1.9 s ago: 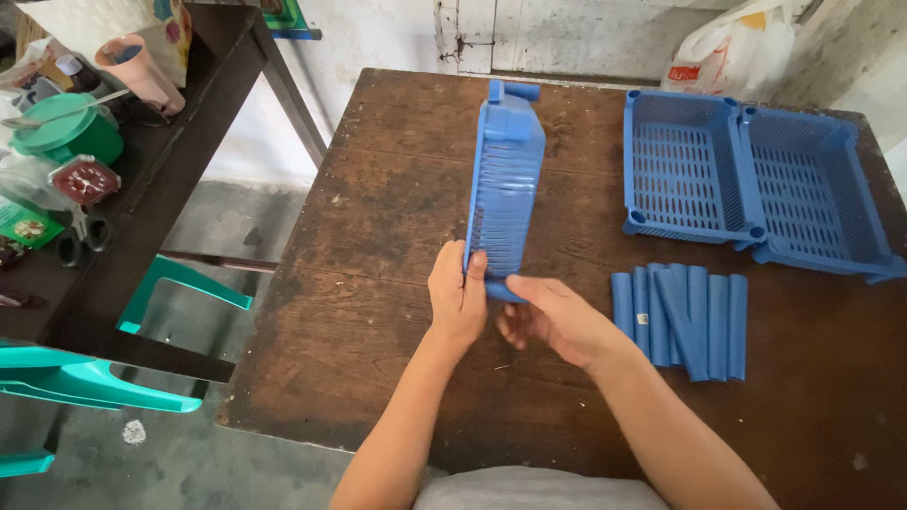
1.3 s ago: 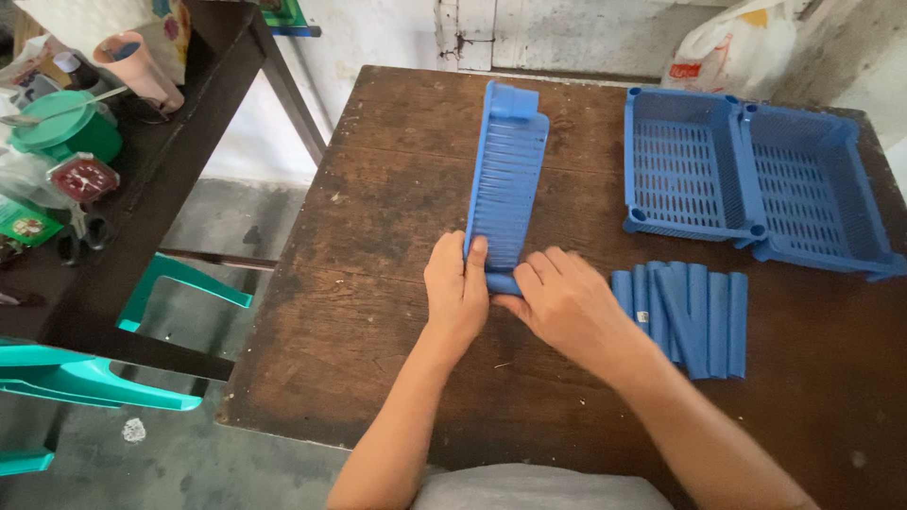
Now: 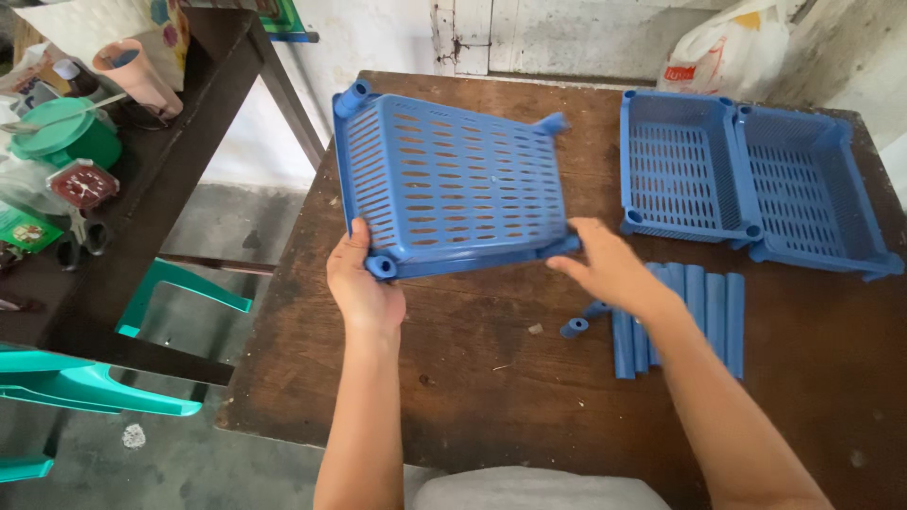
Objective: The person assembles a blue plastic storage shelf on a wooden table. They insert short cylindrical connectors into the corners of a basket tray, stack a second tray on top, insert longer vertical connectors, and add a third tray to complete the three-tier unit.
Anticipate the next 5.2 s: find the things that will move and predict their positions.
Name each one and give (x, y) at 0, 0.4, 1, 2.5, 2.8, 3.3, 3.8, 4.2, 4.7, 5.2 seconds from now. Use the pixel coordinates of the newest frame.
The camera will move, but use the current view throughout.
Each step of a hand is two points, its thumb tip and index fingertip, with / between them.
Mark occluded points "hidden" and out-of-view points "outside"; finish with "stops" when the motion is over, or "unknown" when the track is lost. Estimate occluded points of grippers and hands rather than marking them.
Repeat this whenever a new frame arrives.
blue plastic basket tray: (453, 184) (425, 166) (476, 189) (464, 205) (474, 176) (509, 169) (524, 171) (474, 164) (488, 178) (488, 185)
short blue connector: (567, 245) (535, 256) (515, 263) (603, 282) stops
short blue connector: (551, 125) (524, 196) (506, 311) (519, 297) (523, 271) (508, 271) (510, 276) (530, 284) (615, 261) (603, 258)
left hand: (351, 222)/(376, 214) (478, 226)/(459, 201) (483, 234)/(491, 233) (394, 213)/(423, 210) (460, 229)/(468, 219) (468, 226)/(470, 250) (472, 229)/(472, 253) (429, 222)/(438, 246) (456, 255)/(451, 260) (486, 276)/(474, 273)
right hand: (561, 259)/(574, 224) (528, 251)/(535, 244) (508, 264)/(515, 258) (527, 308)/(533, 286) (516, 273)/(523, 264) (499, 286)/(515, 273) (503, 293)/(518, 281) (532, 295)/(544, 280) (613, 266)/(613, 250) (609, 257)/(605, 241)

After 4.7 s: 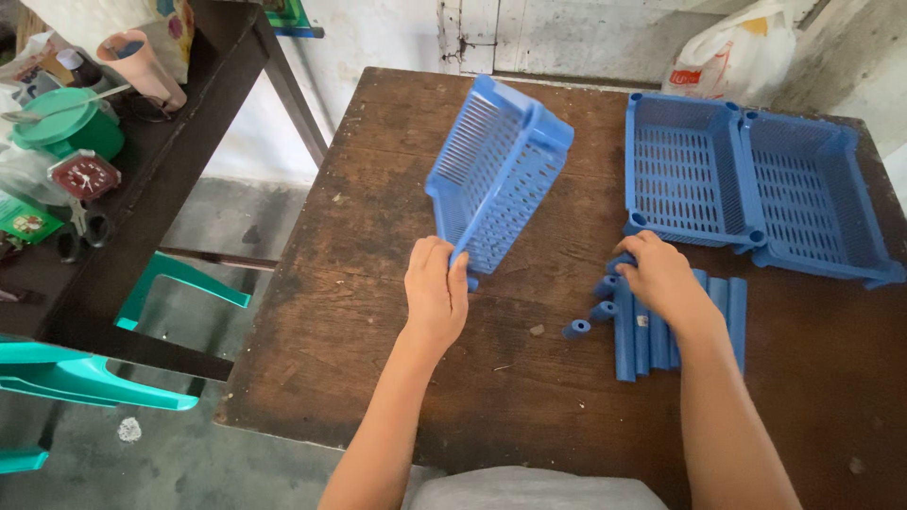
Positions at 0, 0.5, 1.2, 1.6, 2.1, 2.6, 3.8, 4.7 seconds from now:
blue plastic basket tray: (496, 177) (496, 185) (499, 206) (508, 181) (540, 167) (564, 159) (581, 156) (581, 156)
blue plastic basket tray: (689, 170) (689, 170) (689, 170) (689, 170) (695, 167) (681, 162) (540, 180) (479, 213)
left hand: (462, 253)/(456, 258) (491, 275)/(479, 272) (485, 298)/(476, 279) (467, 264)/(461, 237) (496, 240)/(496, 211) (514, 224)/(506, 182) (503, 304)/(471, 222) (490, 257)/(473, 235)
right hand: (618, 267)/(618, 252) (614, 259)/(610, 243) (561, 240)/(558, 230) (558, 231)/(575, 211) (660, 246)/(673, 221) (660, 239)/(668, 212) (607, 257)/(597, 230) (585, 344)/(587, 312)

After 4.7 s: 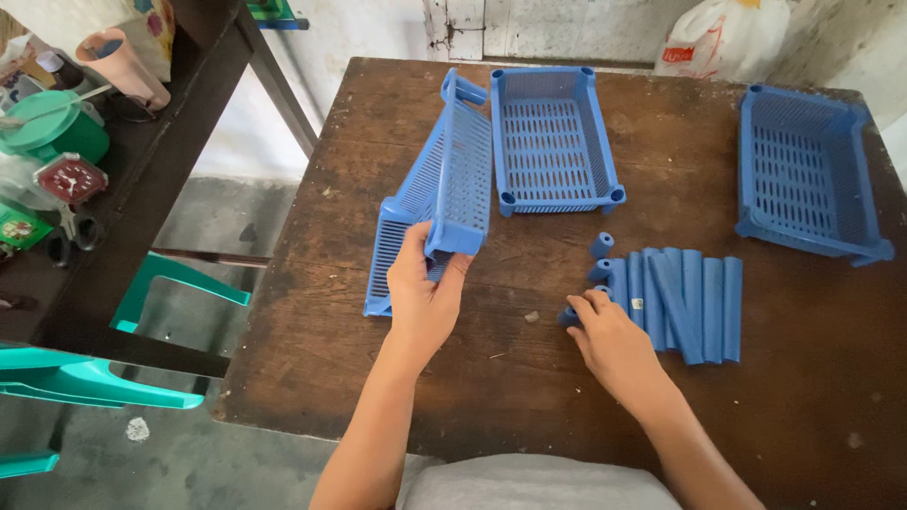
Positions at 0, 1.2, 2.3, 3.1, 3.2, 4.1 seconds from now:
blue plastic basket tray: (432, 198) (440, 209) (447, 202) (438, 207) (438, 207) (424, 222)
short blue connector: (570, 316) (517, 273) (523, 267) (519, 264) (520, 264) (510, 243)
left hand: (468, 246)/(450, 224) (468, 253)/(477, 223) (478, 258)/(483, 229) (481, 262)/(487, 230) (484, 263)/(490, 231) (489, 326)/(470, 249)
right hand: (571, 331)/(573, 299) (542, 281)/(531, 261) (541, 277)/(538, 255) (534, 275)/(533, 254) (532, 274)/(532, 254) (478, 289)/(497, 218)

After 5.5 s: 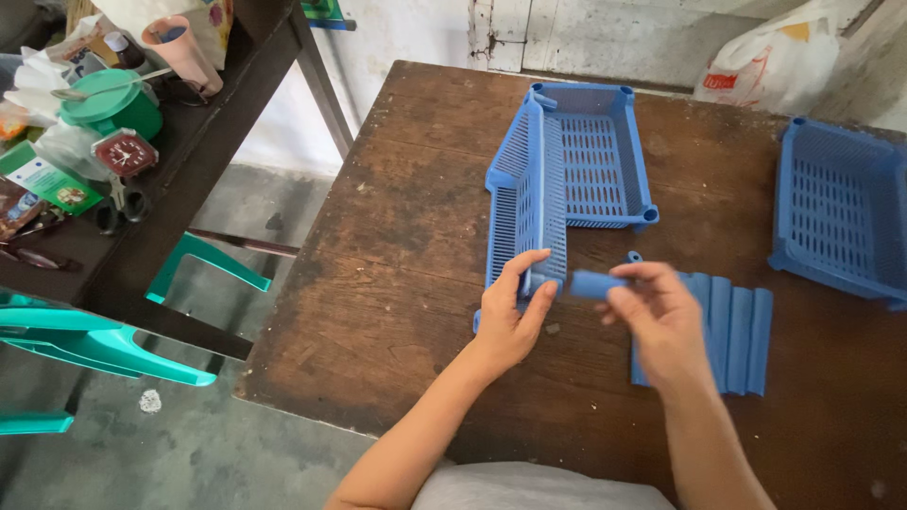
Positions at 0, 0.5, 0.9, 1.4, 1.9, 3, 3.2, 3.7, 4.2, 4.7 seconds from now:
blue plastic basket tray: (524, 205) (526, 205) (531, 202) (516, 206) (530, 193) (595, 203) (601, 203) (601, 207) (602, 209) (497, 232)
short blue connector: (548, 101) (544, 102) (549, 101) (516, 94) (556, 64) (565, 359) (573, 358) hidden hidden hidden
short blue connector: (597, 286) (573, 294) (567, 292) (531, 291) (530, 336) hidden hidden hidden hidden hidden
short blue connector: hidden hidden hidden hidden (632, 294) (667, 253) (668, 258) (660, 271) (654, 278) (566, 330)
left hand: (553, 285)/(544, 253) (552, 284)/(542, 251) (537, 279)/(540, 254) (488, 284)/(470, 241) (501, 337)/(503, 280) (598, 276)/(578, 227) (601, 282)/(588, 238) (581, 279)/(585, 252) (586, 294)/(592, 252) (488, 202)/(439, 123)
right hand: (617, 293)/(618, 275) (588, 305)/(586, 284) (578, 302)/(577, 281) (605, 281)/(617, 253) (619, 302)/(636, 284) (680, 259)/(680, 228) (676, 259)/(677, 232) (669, 282)/(676, 253) (651, 293)/(665, 268) (572, 352)/(578, 311)

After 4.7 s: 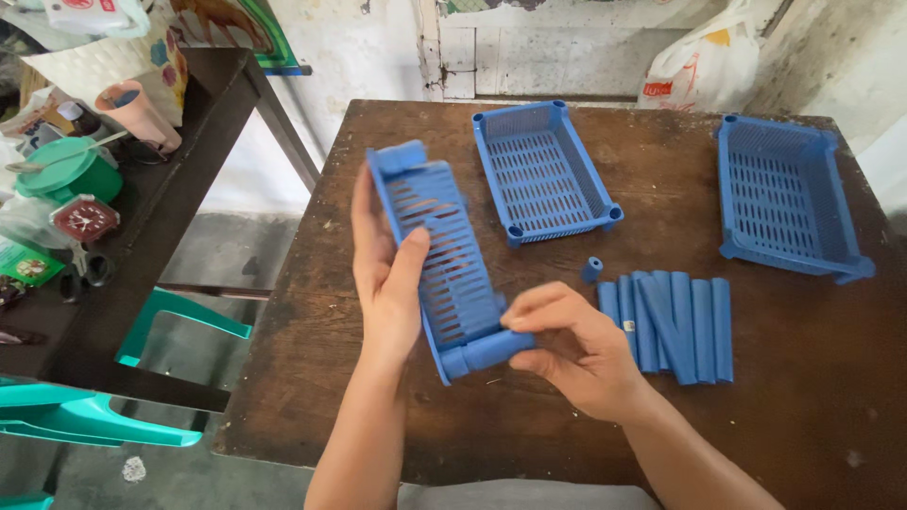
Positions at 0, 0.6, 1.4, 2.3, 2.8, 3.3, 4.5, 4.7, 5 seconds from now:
blue plastic basket tray: (437, 258) (468, 215) (477, 220) (453, 232) (501, 297) (509, 301) (514, 307) stops
short blue connector: hidden (464, 120) (469, 127) (423, 149) hidden hidden hidden hidden hidden
short blue connector: (591, 269) (587, 263) (537, 271) (529, 237) hidden hidden hidden hidden hidden
long blue tube: (667, 329) (667, 329) (667, 329) (667, 329) (667, 329) (660, 317) (626, 205) (622, 202) (626, 218)
left hand: (422, 232)/(369, 162) (472, 293)/(441, 238) (492, 293)/(479, 250) (491, 275)/(471, 221) (417, 299)/(366, 258) (408, 306)/(398, 277) (524, 338)/(498, 296) (523, 339)/(499, 307) (522, 337)/(497, 308)
right hand: (523, 364)/(522, 324) (579, 264)/(584, 246) (541, 273)/(540, 253) (478, 345)/(529, 253) (603, 301)/(570, 299) (653, 327)/(674, 304) (606, 185)/(612, 201) (605, 182)/(610, 197) (603, 209)/(608, 221)

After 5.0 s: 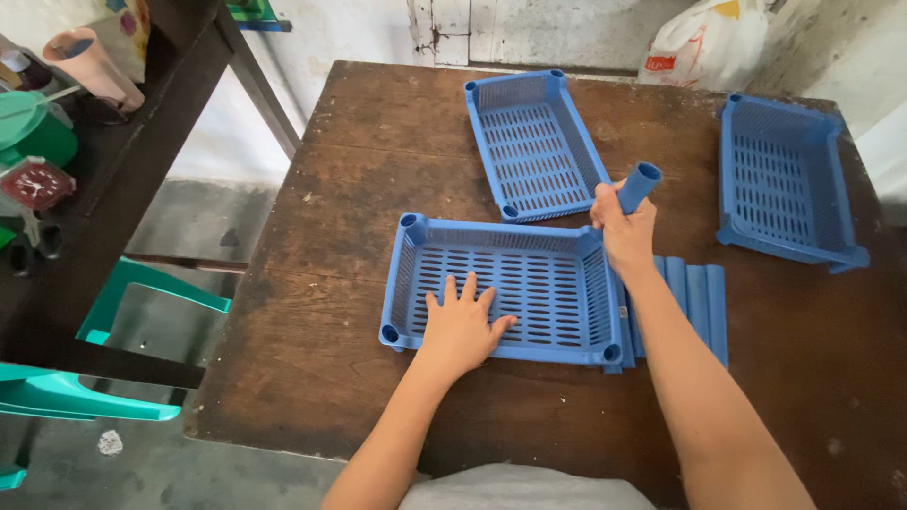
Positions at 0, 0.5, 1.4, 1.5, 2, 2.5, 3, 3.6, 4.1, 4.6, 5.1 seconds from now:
blue plastic basket tray: (505, 289) (504, 289) (502, 286) (502, 285) (503, 286) (493, 272) (494, 265) (510, 274) (517, 272) stops
long blue tube: (625, 198) (626, 197) (626, 197) (626, 197) (626, 197) (612, 179) (605, 172) (653, 165) (632, 187) stops
long blue tube: (633, 333) (648, 325) (680, 308) (677, 310) (658, 327) (639, 300) (635, 288) (651, 298) (663, 306) stops
long blue tube: (612, 367) (612, 367) hidden hidden hidden hidden (607, 330) (599, 148) (427, 159) (416, 164) (418, 173)
left hand: (512, 320)/(487, 289) (579, 371)/(568, 323) (641, 388)/(628, 281) (640, 384)/(634, 294) (610, 364)/(624, 297) (600, 337)/(608, 269) (599, 328)/(604, 261) (594, 331)/(594, 270) (417, 252)/(404, 221) stops
right hand: (601, 188)/(605, 201) (634, 299)/(640, 285) (664, 296)/(681, 274) (658, 301)/(670, 285) (617, 326)/(636, 316) (599, 305)/(615, 287) (595, 332)/(613, 305) (564, 202)/(569, 171) (413, 181)/(415, 168) (414, 187)/(407, 176) (417, 196)/(417, 172)

